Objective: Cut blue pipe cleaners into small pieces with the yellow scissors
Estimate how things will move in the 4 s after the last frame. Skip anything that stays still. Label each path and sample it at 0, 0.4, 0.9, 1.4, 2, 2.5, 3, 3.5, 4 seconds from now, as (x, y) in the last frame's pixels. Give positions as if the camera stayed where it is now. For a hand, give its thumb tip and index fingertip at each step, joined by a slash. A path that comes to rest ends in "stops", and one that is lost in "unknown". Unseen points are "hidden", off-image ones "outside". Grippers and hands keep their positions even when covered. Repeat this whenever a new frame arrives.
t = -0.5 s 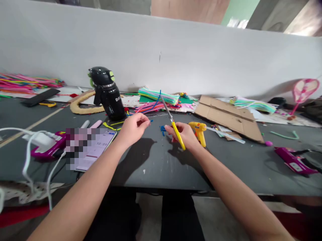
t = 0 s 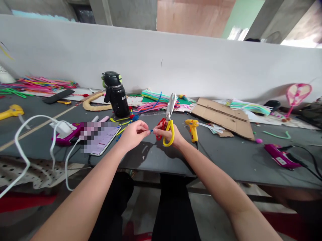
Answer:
yellow and red handled scissors: (168, 120) (166, 121) (169, 118) (167, 119) (169, 118) (168, 118) (159, 131) stops
left hand: (152, 133)/(146, 131) (155, 134)/(150, 132) (147, 129)/(147, 124) (156, 131)/(156, 133) (155, 129)/(153, 131) (155, 127)/(153, 129) (132, 121)/(133, 124) (134, 123)/(134, 125) (134, 123)/(135, 125)
right hand: (154, 131)/(159, 129) (153, 132)/(160, 129) (156, 127)/(164, 125) (155, 129)/(163, 126) (156, 126)/(165, 125) (156, 126)/(164, 125) (158, 137)/(167, 138) (158, 138)/(164, 139) (159, 138)/(164, 140)

